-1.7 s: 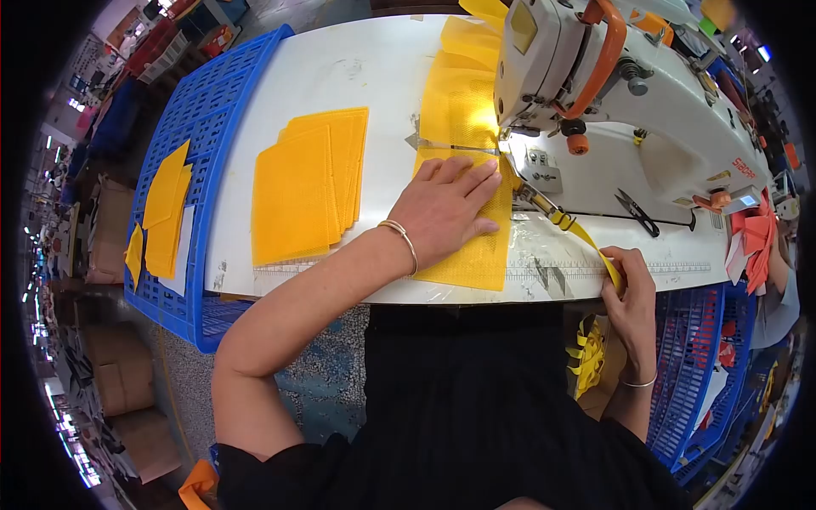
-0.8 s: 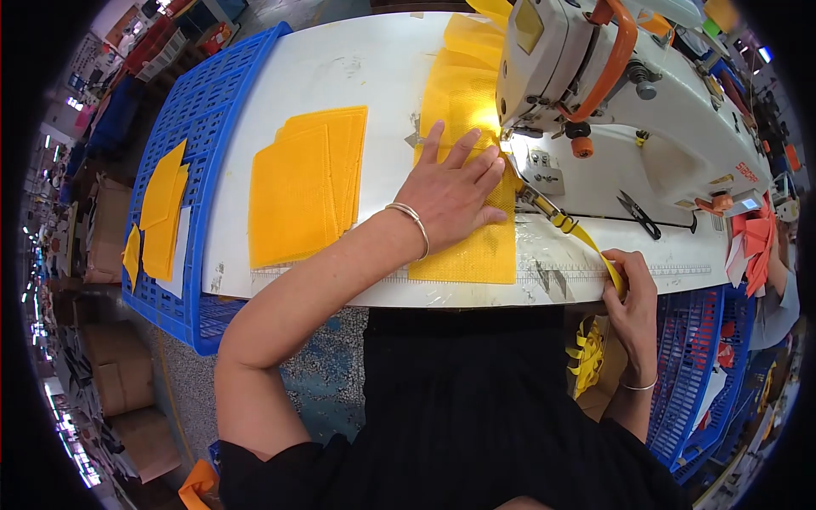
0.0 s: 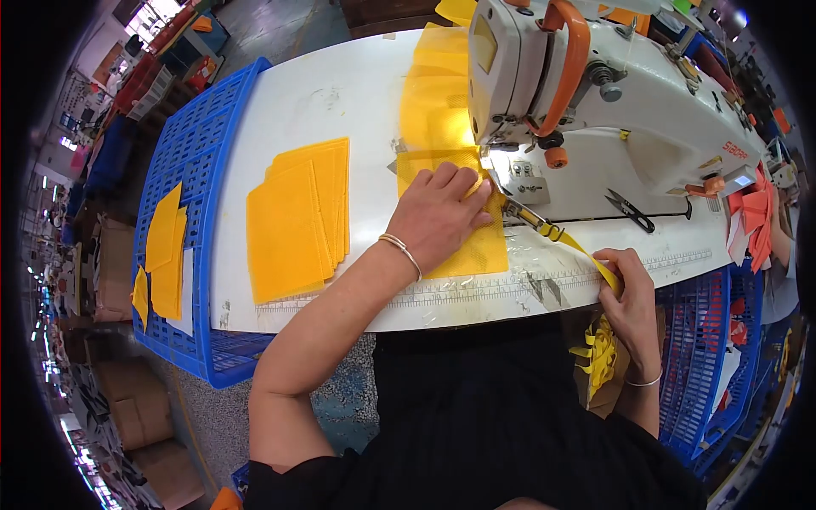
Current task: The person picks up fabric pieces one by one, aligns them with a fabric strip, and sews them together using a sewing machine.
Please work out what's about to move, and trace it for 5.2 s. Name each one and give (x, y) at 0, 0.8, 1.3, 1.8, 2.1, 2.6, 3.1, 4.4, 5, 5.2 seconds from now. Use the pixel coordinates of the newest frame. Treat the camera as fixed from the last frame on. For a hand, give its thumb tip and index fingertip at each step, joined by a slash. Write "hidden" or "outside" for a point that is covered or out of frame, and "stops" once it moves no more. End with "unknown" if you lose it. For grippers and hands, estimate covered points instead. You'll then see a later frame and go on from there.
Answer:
yellow fabric piece: (451, 214) (439, 148) (436, 120) (427, 59) stops
yellow fabric piece: (284, 237) (284, 237) (284, 237) (284, 237) (296, 231) (441, 245) (456, 242) (448, 196) (440, 152) (441, 136)
left hand: (488, 217)/(483, 186) (478, 212)/(483, 190) (483, 205)/(478, 177) (359, 206)/(358, 175) (285, 227)/(281, 218) (463, 233)/(455, 214) (479, 229)/(481, 186) (487, 218)/(485, 190) (488, 220)/(486, 194) (484, 213)/(483, 186)

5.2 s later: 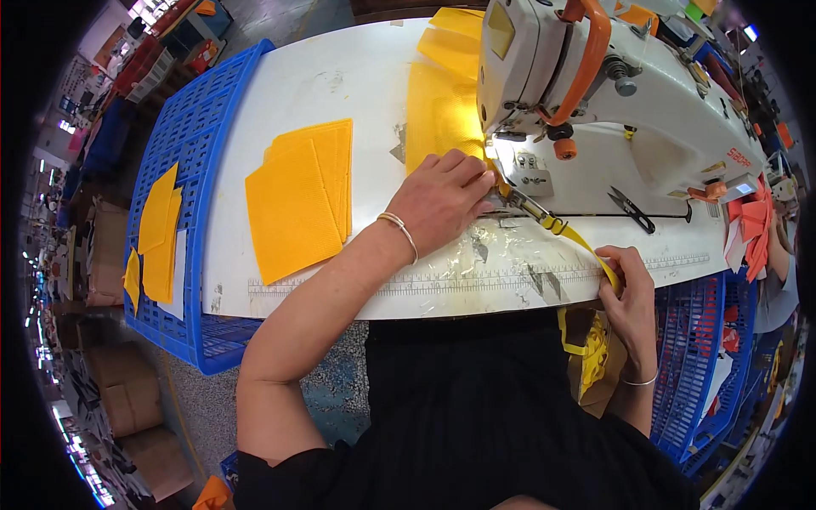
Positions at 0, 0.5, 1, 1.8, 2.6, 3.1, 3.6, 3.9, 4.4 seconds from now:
yellow fabric piece: (446, 122) (443, 109) (434, 39) stops
yellow fabric piece: (291, 213) (291, 213) (291, 215) (450, 234) (454, 218) (452, 196) (449, 156) (446, 132) (443, 114)
left hand: (488, 202)/(487, 176) (487, 198)/(485, 166) (305, 202)/(297, 183) (471, 235)/(469, 204) (482, 211)/(477, 173) (484, 208)/(488, 183) (482, 208)/(489, 186) (487, 209)/(490, 186) (486, 199)/(486, 170)

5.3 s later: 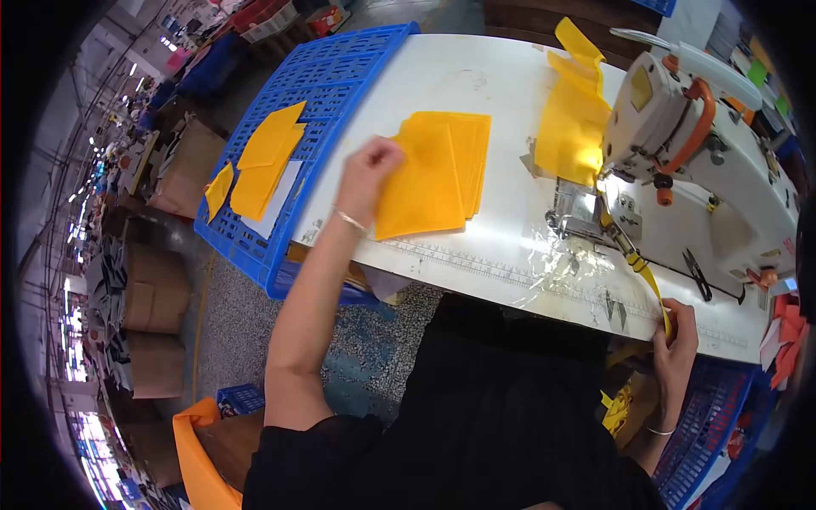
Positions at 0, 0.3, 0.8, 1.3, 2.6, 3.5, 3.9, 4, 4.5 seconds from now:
yellow fabric strip: (654, 286) (654, 289) (654, 290) (654, 289) (652, 293) (651, 292) (658, 304) (660, 311) (642, 303)
yellow fabric piece: (418, 184) (543, 219) (550, 242) (556, 234) (569, 162) (569, 139) stops
yellow fabric piece: hidden (433, 184) (433, 184) (433, 184) (433, 184) (433, 184) (433, 184) (433, 184) (385, 151)
left hand: (400, 161)/(398, 152) (541, 200)/(540, 193) (580, 242)/(591, 207) (588, 234)/(594, 198) (591, 235)/(597, 211) (590, 222)/(594, 197) (446, 167)/(451, 141) (434, 176)/(436, 157) (386, 141)/(387, 133)
right hand: (662, 331)/(664, 302) (663, 331)/(664, 303) (663, 331)/(663, 304) (663, 329)/(663, 302) (662, 333)/(664, 304) (661, 334)/(663, 305) (677, 426)/(678, 425) (679, 431)/(682, 429) (688, 363)/(697, 335)

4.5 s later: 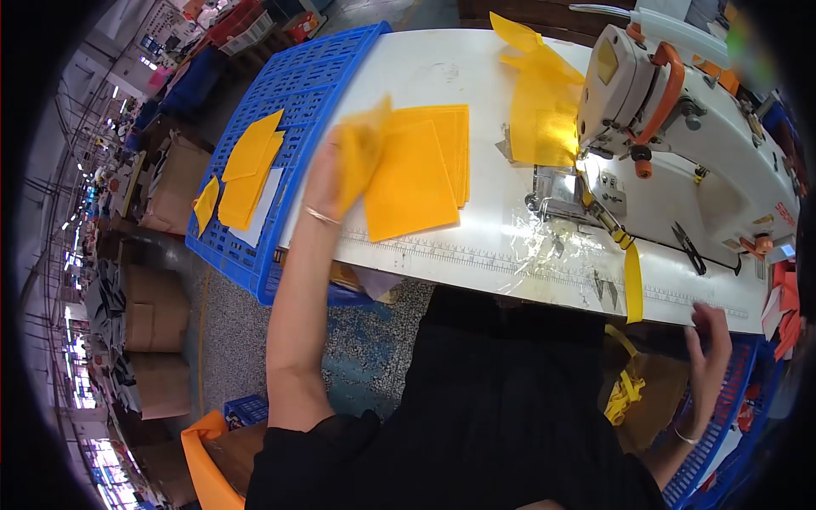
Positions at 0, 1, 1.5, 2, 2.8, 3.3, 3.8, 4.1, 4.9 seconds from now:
yellow fabric piece: (361, 150) (532, 227) (538, 221) (542, 215) (546, 168) (546, 134) (548, 117) stops
yellow fabric piece: (411, 181) (411, 181) (411, 181) (411, 181) (411, 181) (411, 181) (411, 181) (411, 181) (365, 111)
left hand: (361, 141)/(362, 133) (562, 226)/(568, 182) (566, 215)/(571, 174) (572, 210)/(570, 173) (575, 214)/(577, 186) (574, 213)/(578, 185) (574, 205)/(576, 178) (568, 202)/(569, 172) (340, 107)/(347, 105)
right hand: (686, 338)/(693, 309) (637, 288)/(635, 266) (636, 289)/(635, 267) (646, 286)/(639, 272) (661, 299)/(659, 308) (662, 297)/(660, 306) (658, 298)/(659, 305) stops

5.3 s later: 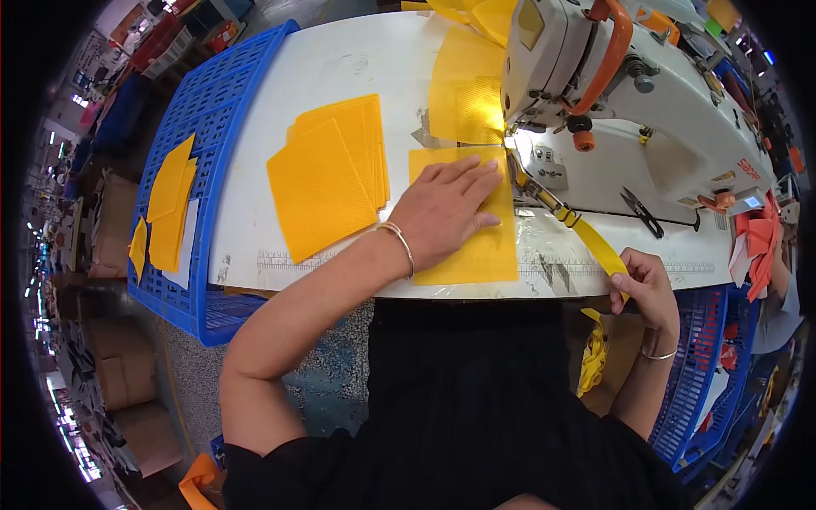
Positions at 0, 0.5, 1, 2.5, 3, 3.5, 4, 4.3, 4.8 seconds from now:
yellow fabric piece: (462, 217) (472, 217) (469, 205) (468, 119) (469, 96) (467, 88) stops
yellow fabric piece: (319, 191) (319, 191) (319, 191) (319, 191) (319, 191) (311, 188) (203, 159) (457, 217) (468, 218)
left hand: (493, 219)/(489, 185) (498, 220)/(501, 175) (502, 211)/(501, 159) (508, 203)/(509, 168) (507, 192)/(506, 158) (349, 179)/(337, 162) (198, 135)/(204, 124) (486, 212)/(481, 189) (501, 225)/(501, 170)
right hand: (609, 278)/(615, 280) (609, 278)/(615, 278) (611, 278)/(615, 278) (629, 272)/(631, 277) (626, 272)/(628, 276) stops

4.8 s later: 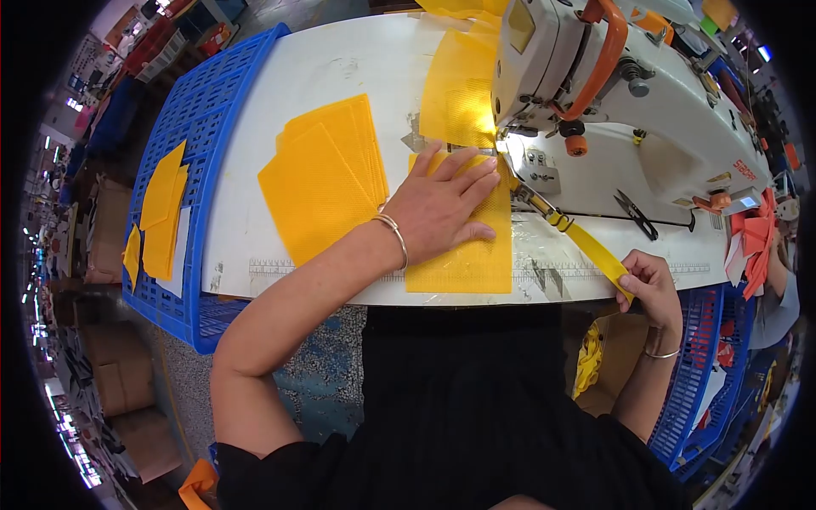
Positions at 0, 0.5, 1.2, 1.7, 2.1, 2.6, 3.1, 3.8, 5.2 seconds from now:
yellow fabric piece: (459, 224) (462, 210) (462, 194) (459, 148) (458, 118) (461, 101) stops
yellow fabric piece: (314, 195) (314, 195) (314, 195) (314, 195) (314, 195) (314, 195) (314, 195) (296, 196) (458, 213)
left hand: (492, 231)/(492, 175) (494, 218)/(490, 162) (505, 210)/(500, 172) (504, 208)/(500, 173) (499, 206)/(497, 174) (496, 192)/(496, 162) (419, 191)/(416, 148) (303, 186)/(298, 182) (492, 220)/(494, 173)

